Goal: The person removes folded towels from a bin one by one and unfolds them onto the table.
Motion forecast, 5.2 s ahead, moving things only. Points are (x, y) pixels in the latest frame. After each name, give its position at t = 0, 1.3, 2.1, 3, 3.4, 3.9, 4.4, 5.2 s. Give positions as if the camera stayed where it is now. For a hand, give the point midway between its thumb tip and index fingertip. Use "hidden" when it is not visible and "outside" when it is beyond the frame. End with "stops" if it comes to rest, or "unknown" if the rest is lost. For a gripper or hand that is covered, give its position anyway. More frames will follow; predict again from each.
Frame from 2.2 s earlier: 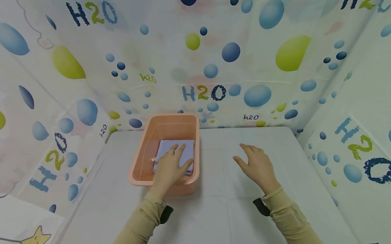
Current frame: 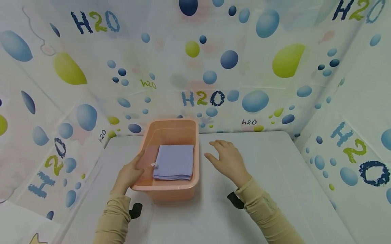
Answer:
right hand: (203, 149) (159, 145) (162, 149) (165, 154) (165, 154) (167, 155) (165, 154) (163, 158)

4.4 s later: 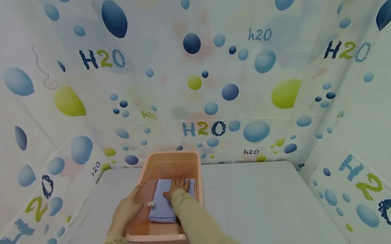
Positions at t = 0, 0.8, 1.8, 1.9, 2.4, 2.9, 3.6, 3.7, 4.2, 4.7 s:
light blue towel: (172, 199) (172, 201) (172, 196) (172, 195) (173, 184) (173, 173) (174, 177) (174, 177) (176, 176) (175, 172)
left hand: (139, 192) (139, 192) (139, 193) (138, 193) (140, 193) (141, 192) (141, 191) (140, 191) (142, 184) (151, 174)
right hand: (164, 185) (162, 190) (158, 182) (158, 181) (159, 171) (162, 157) (160, 158) (159, 159) (161, 156) (162, 148)

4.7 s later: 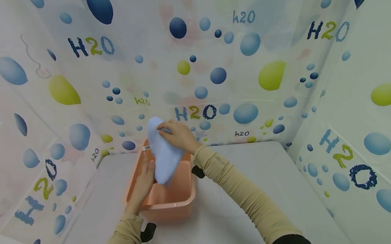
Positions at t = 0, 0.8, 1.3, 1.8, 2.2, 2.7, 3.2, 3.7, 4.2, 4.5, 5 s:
light blue towel: (165, 150) (162, 146) (165, 146) (166, 149) (172, 153) (183, 158) (198, 158) (214, 160) (228, 166) (231, 171) (231, 176)
left hand: (145, 156) (144, 151) (151, 159) (150, 157) (147, 157) (164, 160) (182, 162) (197, 160) (213, 165) (217, 171) (214, 179)
right hand: (153, 131) (151, 123) (154, 125) (156, 127) (169, 132) (182, 137) (201, 140) (218, 143) (232, 149) (235, 156) (234, 163)

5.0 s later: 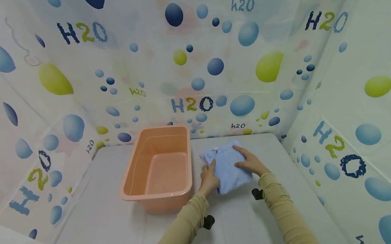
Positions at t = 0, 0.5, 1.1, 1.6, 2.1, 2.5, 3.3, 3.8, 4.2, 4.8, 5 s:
left hand: (211, 170) (209, 172) (202, 174) (202, 179) (204, 183) (205, 186) (208, 189) stops
right hand: (230, 155) (229, 158) (228, 163) (230, 163) (231, 164) (232, 167) (210, 170) (209, 171) (207, 170) (207, 178) (207, 177)

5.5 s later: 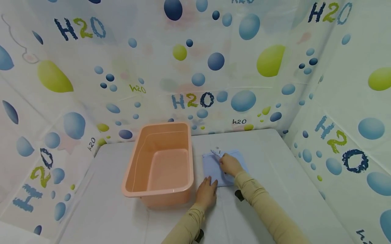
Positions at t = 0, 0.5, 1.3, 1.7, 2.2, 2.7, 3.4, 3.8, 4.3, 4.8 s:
light blue towel: (226, 168) (229, 167) (233, 165) (237, 166) stops
left hand: (210, 186) (211, 186) (216, 188) (216, 188) (216, 188) (216, 186) (216, 176) (210, 167) stops
right hand: (216, 163) (229, 154) (253, 147) (264, 151) (267, 159) (269, 165) (265, 160) (265, 159) (264, 161) (262, 160)

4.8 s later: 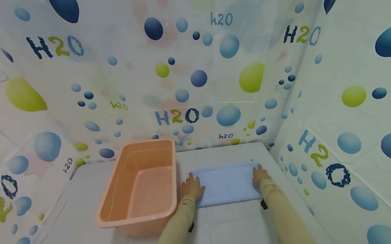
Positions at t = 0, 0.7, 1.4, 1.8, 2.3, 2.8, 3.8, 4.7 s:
light blue towel: (226, 184) (226, 185) (230, 184) (230, 184) (232, 185) (233, 188) (233, 197) (234, 200)
left hand: (196, 182) (197, 181) (199, 175) (198, 175) (199, 176) (196, 182) (197, 206) (197, 218)
right hand: (250, 173) (248, 170) (249, 162) (253, 163) (260, 165) (267, 170) (273, 194) (277, 208)

